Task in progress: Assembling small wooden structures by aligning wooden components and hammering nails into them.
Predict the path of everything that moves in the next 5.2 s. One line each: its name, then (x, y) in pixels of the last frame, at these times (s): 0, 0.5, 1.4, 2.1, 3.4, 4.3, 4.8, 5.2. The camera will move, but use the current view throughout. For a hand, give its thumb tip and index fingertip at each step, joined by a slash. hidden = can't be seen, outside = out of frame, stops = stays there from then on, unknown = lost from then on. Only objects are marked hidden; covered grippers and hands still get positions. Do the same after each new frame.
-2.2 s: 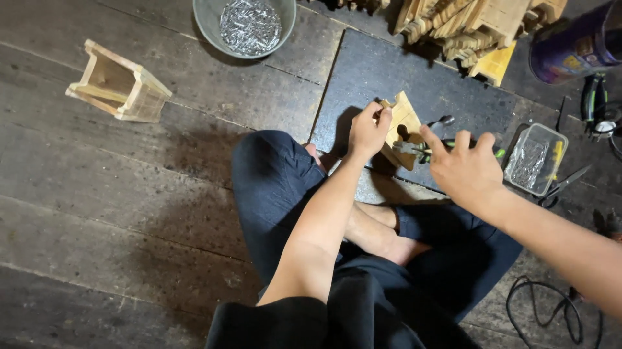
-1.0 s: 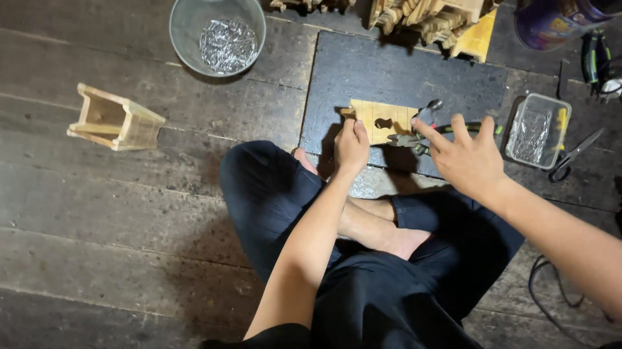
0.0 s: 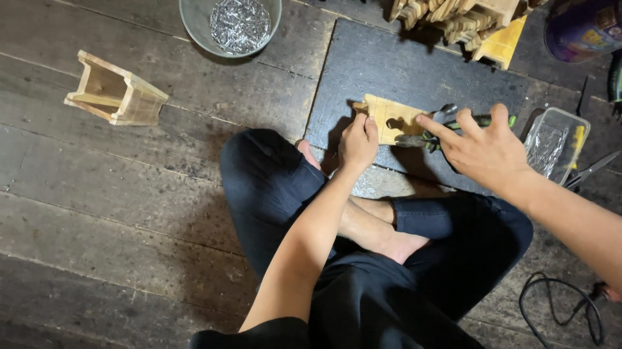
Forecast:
wooden box frame with keyhole cutout: (393, 122) (391, 122) (389, 122) (389, 123) (388, 123) (366, 93) (370, 94) (384, 90)
green and black pliers: (430, 141) (426, 139) (431, 144) (426, 134) (422, 156) (436, 160) (418, 149) (452, 136)
left hand: (369, 120)/(370, 133) (369, 120)/(368, 131) (364, 124)/(366, 135) (364, 125)/(365, 137) (362, 128)/(363, 133) (380, 118)/(369, 117) (359, 109)/(350, 120) (405, 92)/(388, 92)
right hand: (452, 139)/(451, 137) (452, 136)/(460, 139) (458, 161)/(451, 158) (454, 138)/(448, 138) (429, 186)/(440, 165) (426, 192)/(446, 165) (412, 162)/(406, 154) (428, 161)/(443, 133)

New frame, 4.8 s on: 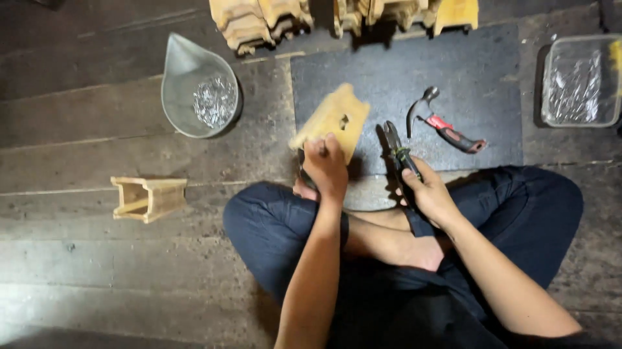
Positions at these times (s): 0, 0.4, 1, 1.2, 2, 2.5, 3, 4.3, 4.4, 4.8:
wooden box frame with keyhole cutout: (334, 122) (346, 114) (354, 114) (350, 112) (351, 103) (345, 105) (365, 114) (372, 109) stops
green and black pliers: (400, 157) (401, 150) (393, 147) (394, 154) (374, 142) (411, 132) (509, 71) (510, 82) stops
claw hammer with red and black handle: (439, 124) (439, 124) (439, 124) (439, 124) (439, 124) (439, 124) (439, 124) (440, 160) (404, 154) (435, 164)
left hand: (329, 140)/(325, 153) (365, 109)/(352, 113) (378, 122)/(369, 129) (367, 114)/(356, 121) (365, 100)/(354, 106) (339, 102)/(335, 106) (337, 111)/(332, 108) (364, 129)/(375, 95) (366, 131)/(376, 93) (367, 134)/(374, 91)
right hand: (405, 169)/(399, 160) (405, 172)/(412, 139) (397, 167)/(403, 141) (399, 170)/(406, 143) (382, 162)/(389, 137) (415, 158)/(434, 126) (495, 97)/(523, 65) (424, 177)/(436, 153) (402, 167)/(402, 152) (415, 175)/(430, 164)

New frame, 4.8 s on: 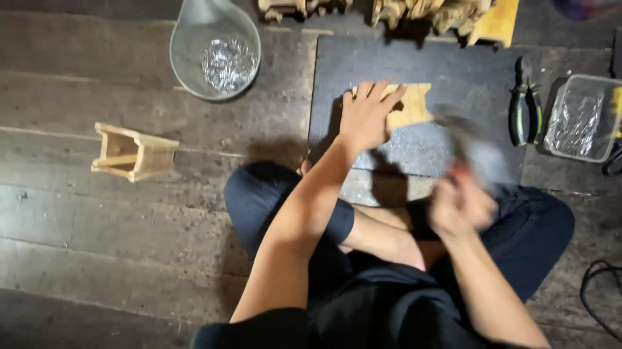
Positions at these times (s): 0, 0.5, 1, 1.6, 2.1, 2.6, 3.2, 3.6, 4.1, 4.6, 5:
wooden box frame with keyhole cutout: (396, 105) (397, 109) (399, 108) (375, 102) (404, 117) (391, 124) (390, 123) (387, 123) (385, 124) (387, 122) (389, 107)
claw hammer with red and black handle: (461, 170) (471, 189) (441, 155) (448, 162) stops
left hand: (386, 131)/(403, 89) (386, 137)/(401, 94) (387, 137)/(401, 92) (410, 113)/(357, 79) (400, 146)/(401, 117) (395, 149)/(354, 119) (398, 147)/(342, 114) (393, 147)/(342, 114) (392, 146)/(343, 113) (392, 149)/(346, 107) (403, 157)/(376, 126)
right hand: (438, 178)/(454, 169) (459, 198)/(470, 194) (438, 173)/(445, 152) (513, 147)/(514, 151) (569, 137)/(587, 143) (588, 124)/(609, 114) (428, 132)/(430, 133) (424, 128)/(427, 131) (426, 129)/(432, 135) (417, 140)/(424, 109) (411, 150)/(404, 143)

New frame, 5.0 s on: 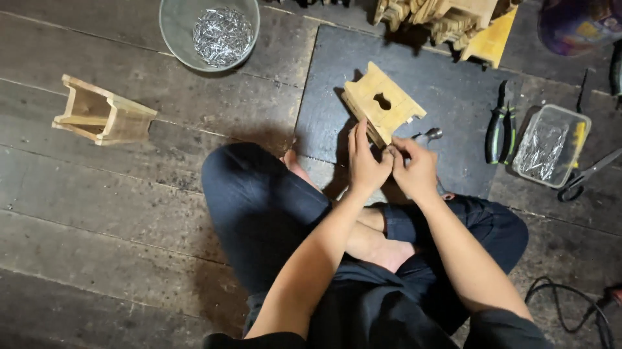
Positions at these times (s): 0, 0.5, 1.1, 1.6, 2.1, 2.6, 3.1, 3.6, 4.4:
wooden box frame with keyhole cutout: (381, 103) (394, 102) (388, 125) (396, 126) (381, 124) (378, 123) (388, 123) (397, 120) (393, 120)
claw hammer with red and black handle: (431, 167) (431, 167) (431, 167) (431, 167) (431, 167) (431, 167) (431, 167) (451, 154) (424, 132)
left hand: (387, 154)/(365, 120) (374, 132)/(371, 109) (362, 112)/(366, 104) stops
right hand: (396, 148)/(390, 140) (401, 113)/(419, 93) (393, 120)/(397, 101) (423, 180)/(448, 151) (382, 105)/(381, 106) (382, 104)/(381, 107) (397, 109)/(399, 105) (451, 171)/(454, 167) (417, 145)/(414, 147)

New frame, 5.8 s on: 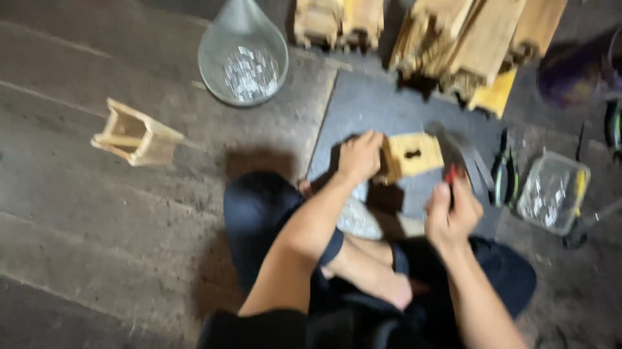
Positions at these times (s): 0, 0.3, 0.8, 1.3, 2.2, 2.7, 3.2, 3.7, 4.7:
wooden box frame with keyhole cutout: (410, 155) (412, 159) (439, 168) (442, 164) (450, 170) (445, 168) (447, 165) (449, 171) (447, 171)
claw hammer with red and black handle: (452, 174) (467, 199) (480, 208) (446, 203) (483, 209) (470, 202) (467, 213) (472, 214) (446, 203)
left hand: (377, 147)/(378, 145) (380, 154)/(380, 148) (410, 183)/(407, 178) (411, 184)/(405, 182) (421, 180)/(417, 181) (418, 185)/(415, 176) (413, 169)/(414, 187) (421, 186)/(418, 179) (416, 185)/(413, 181)
right hand: (445, 186)/(434, 196) (456, 207)/(464, 189) (470, 213)/(481, 209) (439, 209)/(445, 203) (473, 221)/(484, 204) (461, 220)/(471, 202) (458, 228)/(462, 217) (465, 231)/(472, 216) (441, 218)/(444, 202)

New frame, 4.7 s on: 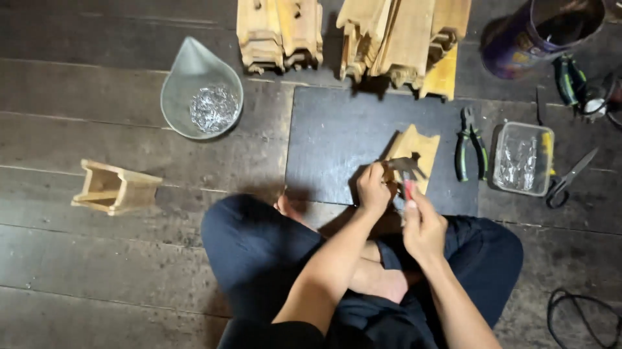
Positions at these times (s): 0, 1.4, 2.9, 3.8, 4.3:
wooden box frame with keyhole cutout: (412, 158) (392, 173) (386, 161) stops
claw hammer with red and black handle: (408, 188) (446, 193) stops
left hand: (387, 178)/(383, 175) (362, 181)/(360, 177) (363, 190)/(362, 146) stops
right hand: (409, 203)/(408, 188) (502, 167)/(513, 165) (552, 162)/(561, 145) (398, 177)/(398, 176) (399, 175)/(399, 176)

